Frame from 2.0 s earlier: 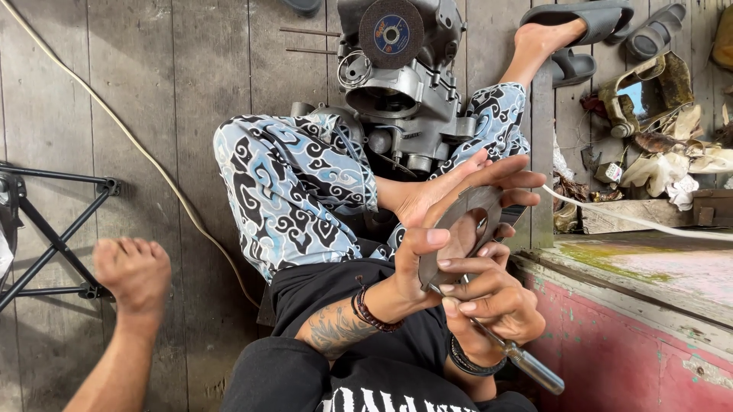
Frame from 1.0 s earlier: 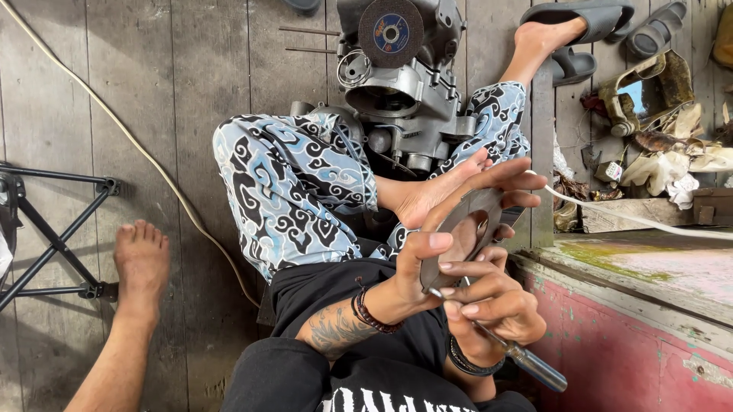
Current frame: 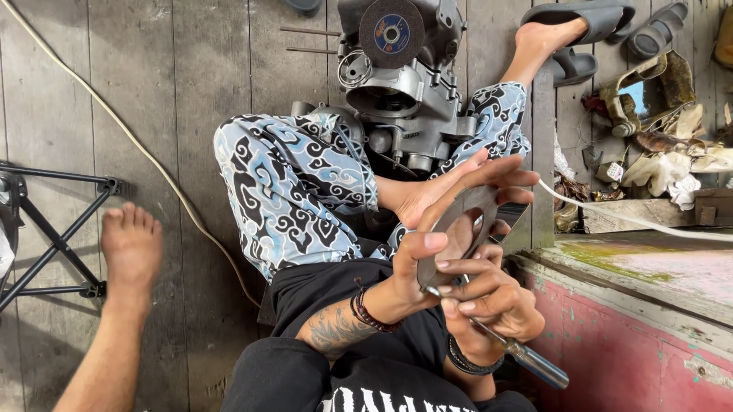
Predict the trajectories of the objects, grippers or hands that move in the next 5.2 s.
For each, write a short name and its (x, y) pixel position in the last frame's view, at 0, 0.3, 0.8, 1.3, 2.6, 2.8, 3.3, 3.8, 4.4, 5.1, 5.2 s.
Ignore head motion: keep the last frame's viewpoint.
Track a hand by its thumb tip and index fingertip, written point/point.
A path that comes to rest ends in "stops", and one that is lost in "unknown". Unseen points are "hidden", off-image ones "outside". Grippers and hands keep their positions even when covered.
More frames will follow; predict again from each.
dark metal clutch plate ring: (458, 237) (459, 238) (461, 236) (455, 238) (457, 237) (457, 241) (458, 235) (473, 241) (505, 271) (480, 265) (479, 268)
screwdriver with clear blue handle: (504, 341) (507, 339) (510, 334) (500, 344) (503, 338) (504, 341) (507, 333) (551, 338) (556, 330) (552, 326) (548, 328)
left hand: (439, 239)/(519, 163) (442, 246)/(523, 167) (443, 242)/(521, 163) (433, 243)/(490, 153) (440, 239)/(513, 164) (443, 246)/(521, 171) (442, 238)/(519, 163) (451, 194)/(545, 176) (503, 234)/(557, 219) (431, 257)/(520, 195) (435, 275)/(511, 214)
right hand: (444, 299)/(468, 315) (447, 296)/(475, 312) (457, 288)/(483, 304) (441, 306)/(463, 318) (446, 300)/(471, 313) (442, 305)/(467, 316) (451, 289)/(475, 303) (561, 298)/(572, 304) (568, 295)/(576, 300) (525, 263)/(547, 280) (516, 265)/(538, 282)

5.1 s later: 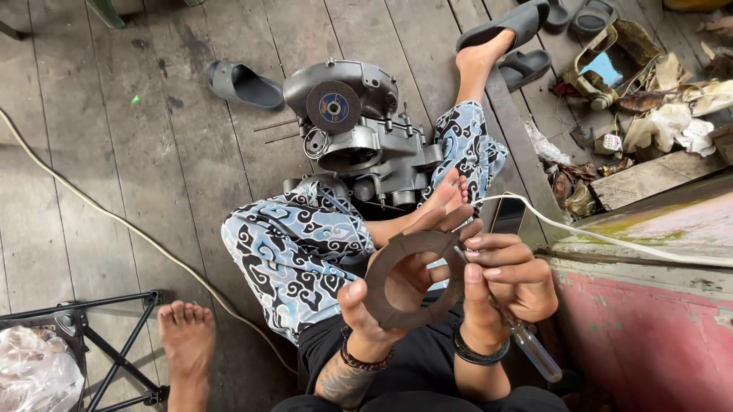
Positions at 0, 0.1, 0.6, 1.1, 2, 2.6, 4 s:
dark metal clutch plate ring: (416, 280) (416, 283) (411, 290) (406, 296) (405, 307) (409, 321) (412, 315)
left hand: (363, 285)/(440, 210) (375, 299)/(435, 228) (382, 310)/(441, 223) (380, 321)/(435, 229) (381, 332)/(439, 236) (385, 347)/(450, 254) (387, 347)/(445, 247)
right hand: (472, 267)/(495, 278) (465, 271)/(488, 282) (455, 276)/(480, 285) (453, 279)/(475, 286) (455, 282)/(468, 284) (461, 295)/(474, 298) (468, 281)/(476, 290)

